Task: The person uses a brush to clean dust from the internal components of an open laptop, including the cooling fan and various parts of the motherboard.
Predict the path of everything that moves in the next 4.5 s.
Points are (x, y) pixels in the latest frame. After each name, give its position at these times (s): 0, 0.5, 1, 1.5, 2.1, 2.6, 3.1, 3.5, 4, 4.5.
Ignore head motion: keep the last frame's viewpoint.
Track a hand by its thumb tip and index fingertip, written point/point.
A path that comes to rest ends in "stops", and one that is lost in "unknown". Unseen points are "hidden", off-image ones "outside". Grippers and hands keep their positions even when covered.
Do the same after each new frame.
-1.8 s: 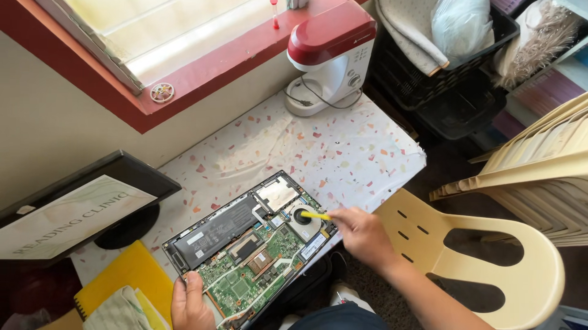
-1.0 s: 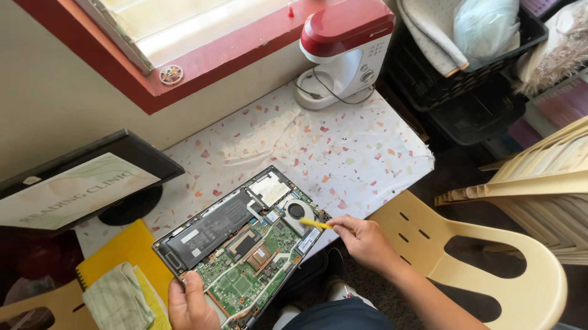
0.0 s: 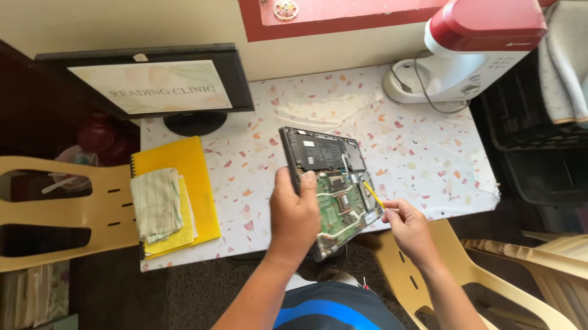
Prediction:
open laptop with exposed motherboard: (331, 187) (316, 197) (304, 202) (304, 204) (300, 202) (299, 208) (290, 203) stops
small yellow brush: (376, 197) (390, 201) (408, 207) (396, 203) (395, 206) (386, 225) (378, 219) (372, 212) (375, 198) (399, 193)
left hand: (308, 172)/(305, 180) (274, 183)/(281, 179) (247, 191)/(254, 187) (245, 197)/(227, 197) (240, 197)/(244, 200) (243, 201)/(244, 201) (232, 198)/(235, 200) (227, 201)/(229, 206) (231, 205)/(235, 203) (230, 204)/(212, 202)
right hand: (389, 212)/(381, 205) (402, 212)/(391, 210) (422, 214)/(411, 207) (415, 214)/(406, 205) (406, 216)/(399, 210) (399, 234)/(388, 235) (389, 235)/(384, 227) (383, 229)/(376, 219) (386, 209)/(381, 202) (408, 207)/(402, 198)

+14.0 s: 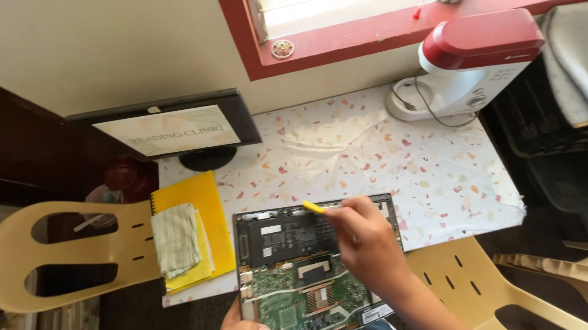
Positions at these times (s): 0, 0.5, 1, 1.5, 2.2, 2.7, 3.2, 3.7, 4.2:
open laptop with exposed motherboard: (317, 268) (316, 270) (317, 273) (303, 267) (290, 237) (298, 239) (294, 238) (295, 240) (294, 244)
small yellow brush: (325, 211) (282, 200) (258, 217) (271, 251) (338, 220) (322, 237) (331, 261) (355, 246) (379, 219)
left hand: (263, 318)/(245, 291) (259, 319)/(272, 276) (256, 322)/(274, 273) (248, 304)/(257, 253) (259, 299)/(254, 254) (258, 293)/(255, 268) (254, 296)/(268, 305) (248, 295)/(248, 307) (250, 319)/(247, 301)
right hand: (333, 222)/(327, 212) (296, 207)/(287, 201) (279, 218)/(266, 216) (294, 264)/(274, 251) (315, 262)/(303, 255) (339, 249)/(326, 239) (346, 276)/(336, 270) (371, 267)/(362, 259) (389, 234)/(383, 225)

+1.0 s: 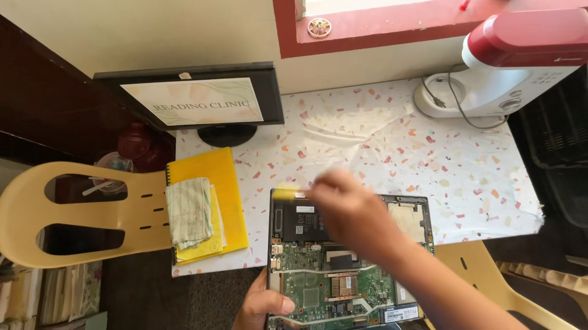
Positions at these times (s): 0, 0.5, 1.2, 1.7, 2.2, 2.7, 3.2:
open laptop with exposed motherboard: (347, 258) (337, 250) (320, 220) (325, 223) (319, 222) (319, 224) (317, 228)
small yellow brush: (299, 194) (309, 229) (378, 206) (356, 223) (363, 248) (389, 235) (414, 211)
left hand: (286, 299)/(301, 254) (282, 280)/(289, 231) (286, 277)/(281, 233) (282, 272)/(277, 247) (276, 275)/(289, 285) (269, 273)/(268, 285) (270, 296)/(267, 279)
right hand: (320, 198)/(307, 194) (331, 245)/(314, 230) (350, 246)/(337, 238) (372, 237)/(360, 225) (378, 264)/(368, 257) (405, 258)/(396, 249) (424, 227)/(418, 217)

